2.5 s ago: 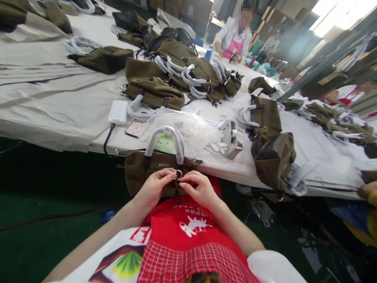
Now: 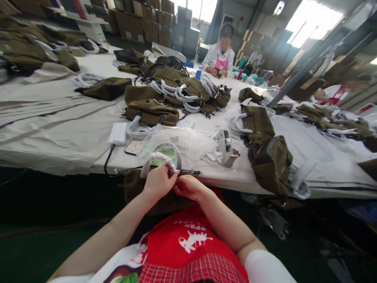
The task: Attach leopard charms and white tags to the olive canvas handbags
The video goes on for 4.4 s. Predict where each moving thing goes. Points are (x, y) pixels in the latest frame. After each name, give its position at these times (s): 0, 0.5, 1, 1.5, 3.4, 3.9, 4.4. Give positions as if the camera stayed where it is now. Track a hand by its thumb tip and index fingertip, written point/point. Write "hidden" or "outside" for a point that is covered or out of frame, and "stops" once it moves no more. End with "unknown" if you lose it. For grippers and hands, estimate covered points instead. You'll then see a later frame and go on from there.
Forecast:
leopard charm with metal ring: (177, 180) (176, 182) (171, 180) (175, 186) hidden (173, 189) (177, 189)
left hand: (177, 171)/(171, 174) (174, 181)/(173, 184) (170, 172)/(164, 172) (164, 173)/(158, 169) (185, 190)/(178, 199) (165, 184)/(166, 183) (180, 184)/(179, 185)

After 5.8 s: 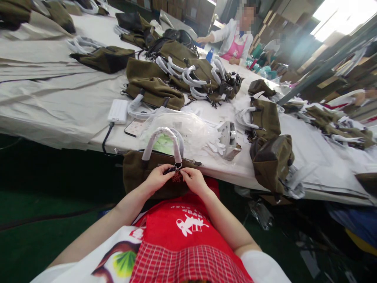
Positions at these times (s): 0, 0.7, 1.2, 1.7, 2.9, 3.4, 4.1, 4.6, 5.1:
leopard charm with metal ring: (177, 176) (176, 180) (174, 179) (174, 180) (175, 174) (173, 172) (173, 169) (174, 170) (177, 170)
left hand: (177, 173)/(176, 169) (177, 175)/(177, 172) (174, 170)/(176, 170) (175, 172)/(176, 174) (174, 174)/(171, 178) (174, 162)/(172, 172) (167, 163)/(169, 169) (171, 166)/(172, 165) (175, 168)/(176, 172)
right hand: (182, 172)/(178, 175) (180, 172)/(178, 180) (178, 171)/(176, 178) (176, 173)/(177, 184) (176, 178)/(173, 175) (178, 173)/(175, 175) (180, 169)/(179, 163) (181, 165)/(180, 163) (181, 165)/(180, 165)

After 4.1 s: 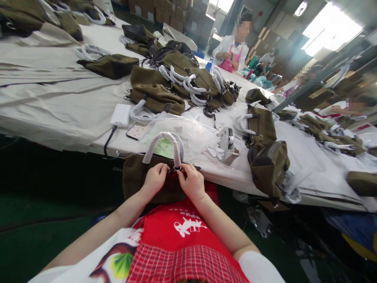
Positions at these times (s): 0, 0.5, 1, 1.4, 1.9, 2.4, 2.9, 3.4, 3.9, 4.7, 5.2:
leopard charm with metal ring: (173, 172) (173, 173) (177, 173) (178, 171) (179, 170) (180, 168) (182, 170) (182, 176) (182, 181) (179, 178) (181, 176)
left hand: (168, 166)/(169, 172) (171, 169)/(172, 169) (175, 171)/(175, 176) (177, 168)/(178, 173) (178, 168)/(180, 169) (180, 167)/(180, 166) (180, 160)/(178, 161) (184, 170)/(182, 175) (184, 177)/(182, 182) (180, 172)/(179, 174) (180, 177)/(180, 175)
right hand: (180, 172)/(179, 167) (181, 168)/(179, 166) (181, 169)/(179, 169) (182, 168)/(179, 169) (180, 166)/(181, 169) (184, 162)/(183, 167) (190, 181)/(186, 171) (185, 176)/(179, 181) (182, 182)/(179, 189) (180, 181)/(177, 185) (181, 183)/(183, 174)

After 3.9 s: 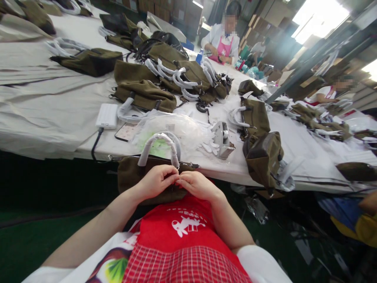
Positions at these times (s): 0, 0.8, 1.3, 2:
left hand: (179, 177)/(177, 181) (174, 171)/(174, 174) (175, 176)/(175, 175) (183, 174)/(181, 177)
right hand: (177, 182)/(175, 189) (176, 181)/(173, 184) (177, 182)/(179, 173) (176, 180)/(176, 173)

